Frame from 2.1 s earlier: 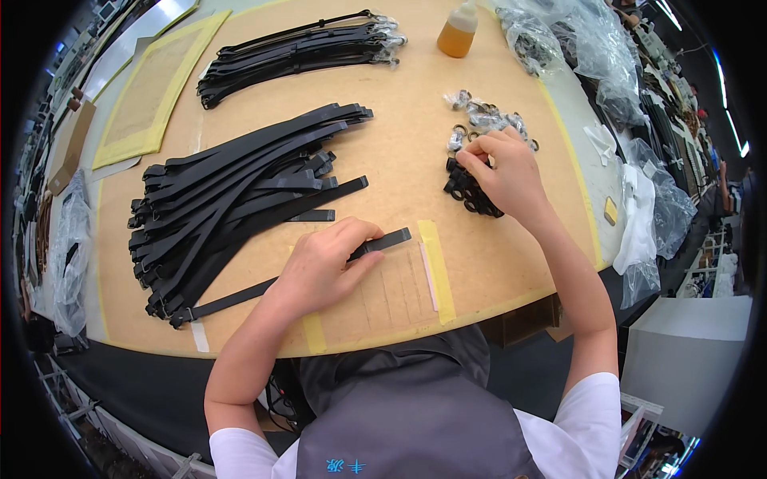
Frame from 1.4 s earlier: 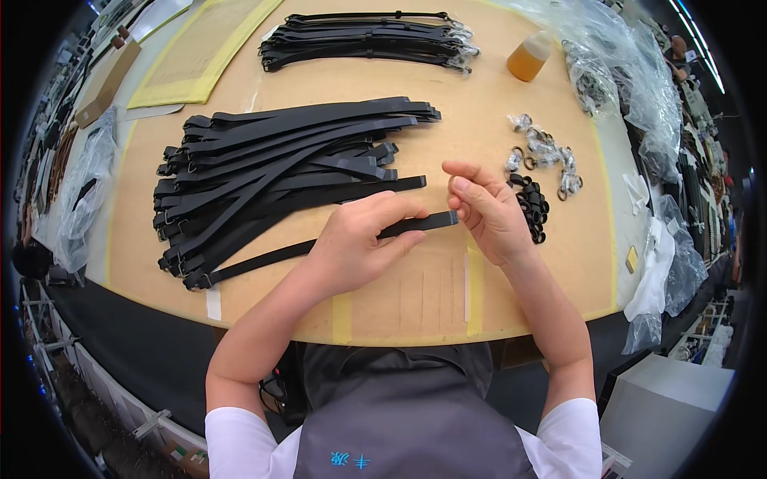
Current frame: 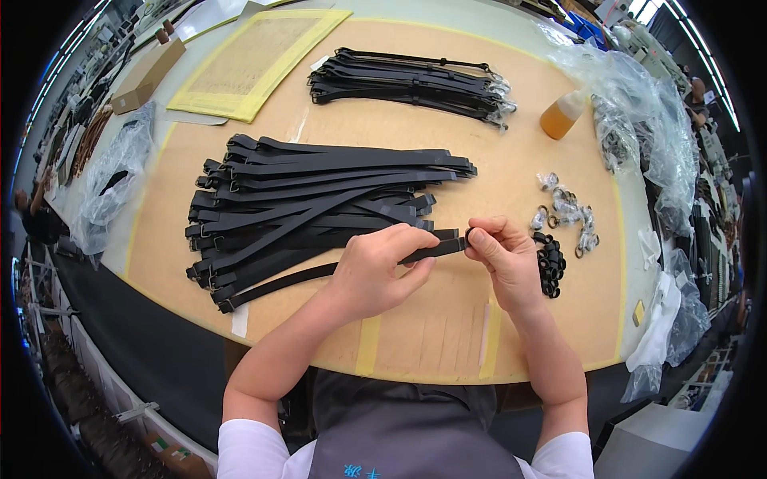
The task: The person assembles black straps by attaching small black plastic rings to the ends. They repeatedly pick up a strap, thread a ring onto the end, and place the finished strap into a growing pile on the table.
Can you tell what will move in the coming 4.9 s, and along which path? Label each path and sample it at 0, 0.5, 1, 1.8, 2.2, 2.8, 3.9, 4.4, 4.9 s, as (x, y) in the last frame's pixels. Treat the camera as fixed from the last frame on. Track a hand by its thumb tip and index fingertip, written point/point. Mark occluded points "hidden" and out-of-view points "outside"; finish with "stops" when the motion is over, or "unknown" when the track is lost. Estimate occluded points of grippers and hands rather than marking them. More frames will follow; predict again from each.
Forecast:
black strap with buckle: (338, 268) (342, 271) (352, 278) (341, 284) (353, 280) (354, 283) (349, 292) stops
small black ring: (472, 236) (446, 258) (435, 260) (416, 263) (422, 276) hidden (436, 298) hidden hidden
plastic-wrapped metal ring clasp: hidden hidden hidden (470, 257) (453, 277) (462, 297) (464, 292) hidden hidden
left hand: (427, 262)/(432, 243) (428, 271)/(438, 254) (446, 291)/(450, 265) (438, 276)/(439, 252) (437, 287)/(434, 268) (434, 312)/(440, 300) (436, 304)/(439, 288) (441, 309)/(447, 291) (451, 317)/(454, 303)
right hand: (477, 232)/(471, 225) (454, 256)/(469, 250) (557, 170)/(565, 175) (473, 272)/(485, 252) (475, 280)/(464, 264) (446, 311)/(440, 303) (451, 298)/(452, 302) (455, 299)/(459, 303) (463, 304)/(457, 309)

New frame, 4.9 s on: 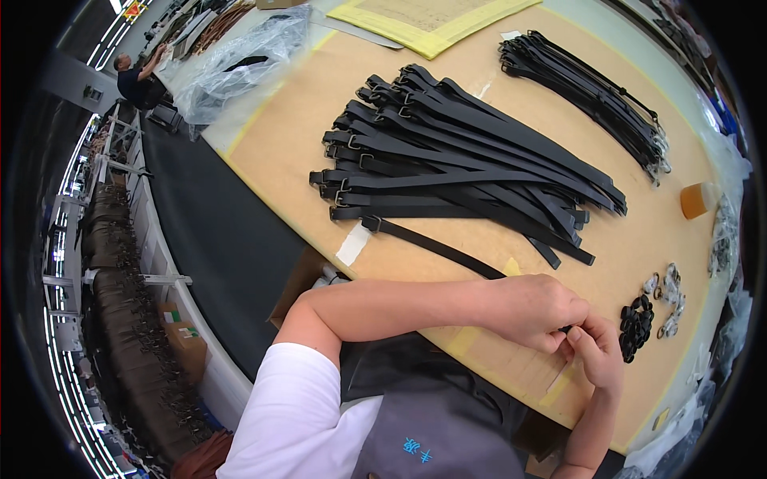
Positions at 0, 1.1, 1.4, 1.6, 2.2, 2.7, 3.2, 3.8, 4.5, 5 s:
black strap with buckle: (477, 266) (485, 261) (485, 266) (483, 271) (486, 260) (492, 250) (487, 249) (489, 262) (494, 285) (486, 286)
small black ring: hidden hidden hidden hidden (537, 320) (532, 302) (532, 301) hidden hidden hidden
plastic-wrapped metal ring clasp: hidden (593, 334) (587, 343) (582, 349) (568, 367) (574, 365) (572, 366) (570, 370) (597, 359) (597, 355)
left hand: (557, 336)/(568, 325) (555, 335)/(561, 312) (552, 337)/(561, 321) (549, 345)/(561, 330) (535, 350)/(548, 336) (536, 334)/(543, 314) (537, 329)/(546, 309) (543, 321)/(542, 312) (551, 317)/(554, 317) (556, 321)/(557, 321)
right hand: (571, 329)/(562, 330) (583, 337)/(566, 344) (563, 332)/(563, 346) (561, 338)/(565, 353) (560, 340)/(561, 349) (569, 345)/(557, 340) (568, 341)/(553, 341) (557, 333)/(547, 339) (588, 327)/(569, 328) (586, 321)/(576, 321)

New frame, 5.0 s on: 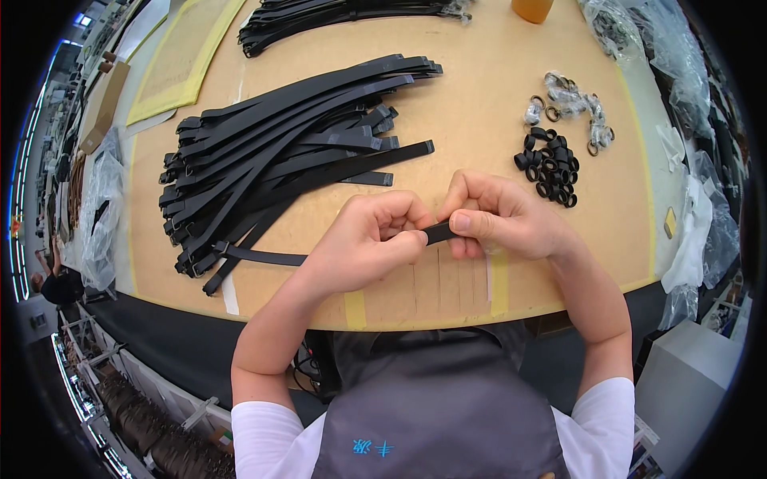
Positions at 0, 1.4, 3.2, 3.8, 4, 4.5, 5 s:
black strap with buckle: (324, 259) (335, 256) (337, 28) stops
black strap with buckle: (302, 183) (302, 183) (284, 192) (357, 251) (373, 267) (351, 228) (328, 216)
plastic-wrapped metal ring clasp: (489, 247) hidden (449, 25) stops
left hand: (420, 239)/(426, 236) (454, 269)/(456, 266) unknown
right hand: (453, 216)/(449, 221) (447, 255)/(461, 267) (418, 166)/(415, 148) (480, 290)/(476, 291) (502, 302)/(493, 300) (540, 182)/(549, 187) (503, 176)/(494, 171)

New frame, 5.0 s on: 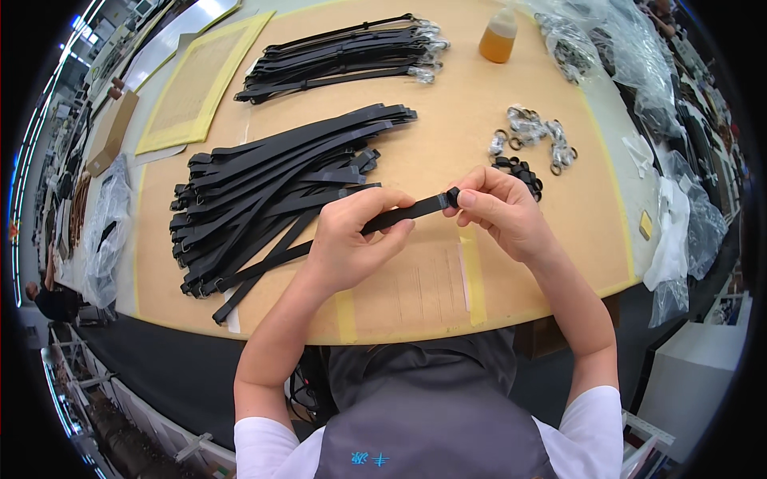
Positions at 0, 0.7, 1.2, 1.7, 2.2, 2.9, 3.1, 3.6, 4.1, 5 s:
black strap with buckle: (321, 242) (326, 234) (328, 236) (328, 239) (331, 238) (323, 254) (310, 254) (309, 248) (316, 243) (315, 255)
small black ring: (453, 198) (441, 204) (442, 213) (437, 217) (440, 214) (411, 214) (402, 214) (380, 214) (388, 236) (413, 241)
plastic-wrapped metal ring clasp: (497, 143) (497, 143) (497, 143) (497, 143) (497, 143) (491, 142) (453, 131) (434, 198) (417, 231) (434, 238)
left hand: (406, 225)/(406, 203) (396, 228)/(398, 209) (400, 231)/(402, 213) (401, 235)/(403, 220) (397, 234)/(399, 217) (408, 236)/(408, 214) (389, 222)/(391, 201) (394, 225)/(390, 204) (401, 246)/(398, 229) (405, 252)/(404, 233)
right hand: (464, 198)/(457, 195) (451, 213)/(436, 187) (448, 228)/(438, 185) (442, 231)/(435, 195) (446, 223)/(433, 200) (490, 141)/(503, 138) (463, 139)/(461, 131) (443, 212)/(432, 188) (445, 227)/(422, 216) (421, 239)/(424, 244)

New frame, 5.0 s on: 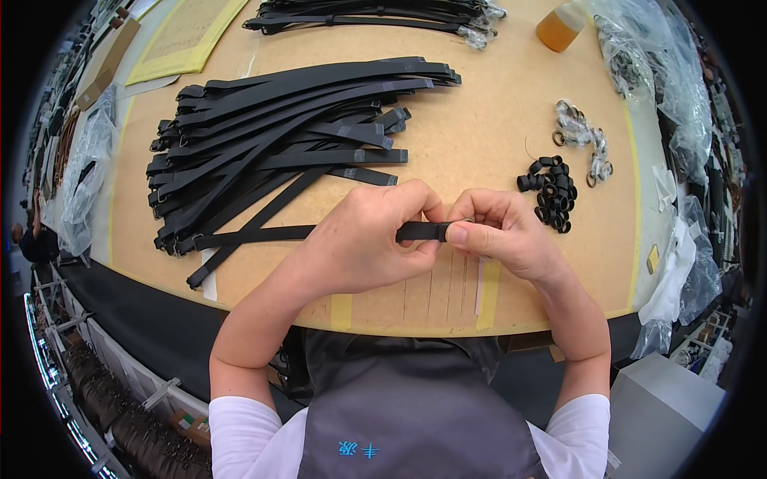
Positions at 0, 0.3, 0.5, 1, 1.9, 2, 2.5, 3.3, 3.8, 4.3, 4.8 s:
black strap with buckle: (319, 232) (320, 234) (320, 234) (322, 233) (327, 224) (326, 224) (329, 218) (358, 227) (358, 2) (366, 11) (366, 11)
small black ring: (440, 231) (438, 232) hidden hidden hidden hidden hidden (394, 234) hidden hidden hidden
plastic-wrapped metal ring clasp: (468, 235) (472, 238) (472, 240) (468, 232) hidden hidden hidden hidden (475, 12) (485, 30) hidden
left hand: (426, 241)/(431, 220) (428, 240)/(433, 219) (427, 241)/(432, 221) (430, 243)/(441, 220) (453, 258)/(455, 232) (450, 257)/(445, 241) (454, 260)/(455, 231) (379, 260)/(380, 220) (271, 39)/(268, 15) (365, 103)/(364, 81) (336, 140)/(421, 79)
right hand: (452, 232)/(452, 236) (450, 233)/(453, 237) (448, 234)/(453, 239) (449, 234)/(457, 239) (474, 233)/(469, 231) (472, 245)/(467, 240) (474, 249)/(490, 246) (491, 242)/(524, 252) (461, 7)/(471, 18) (425, 91)/(421, 80) (545, 160)/(549, 146)

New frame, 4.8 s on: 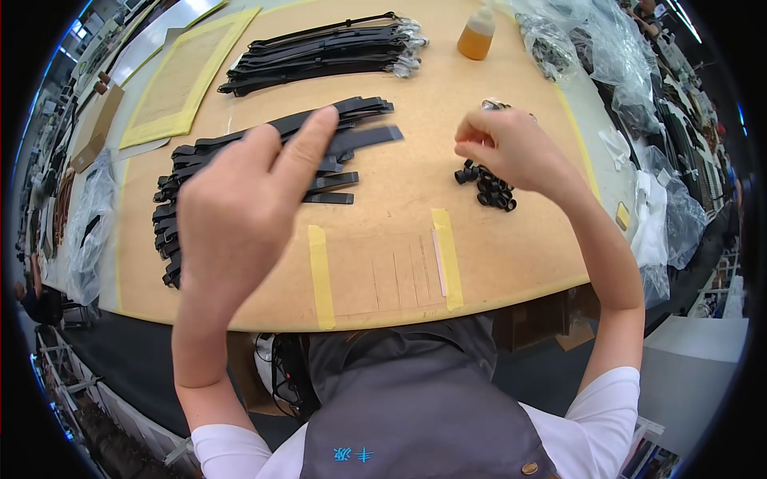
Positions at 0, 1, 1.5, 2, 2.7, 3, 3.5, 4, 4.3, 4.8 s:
black strap with buckle: (294, 164) (323, 232) (323, 231) (323, 234) (316, 231) (314, 230) (318, 237) (303, 246) (299, 243) (307, 241)
small black ring: hidden (438, 179) (436, 187) (432, 184) (430, 180) (429, 180) (399, 212) (370, 199) (368, 202) (377, 222)
plastic-wrapped metal ring clasp: hidden (487, 123) (487, 123) (487, 123) (487, 123) (487, 123) (493, 126) (420, 168) (412, 180) (388, 211)
left hand: (286, 163)/(325, 112) (392, 208)/(388, 188) (392, 212)/(390, 193) (395, 223)/(393, 206) (386, 212)/(384, 194) (382, 207)/(379, 188) (408, 232)/(404, 189) (375, 211)/(375, 179) (380, 210)/(374, 192) (386, 232)/(382, 213)
right hand: (465, 148)/(468, 137) (443, 171)/(431, 167) (444, 177)/(427, 176) (438, 185)/(427, 174) (440, 171)/(430, 169) (438, 184)/(439, 174) (502, 131)/(500, 127) (439, 175)/(436, 144) (428, 188)/(435, 160) (430, 204)/(415, 198)

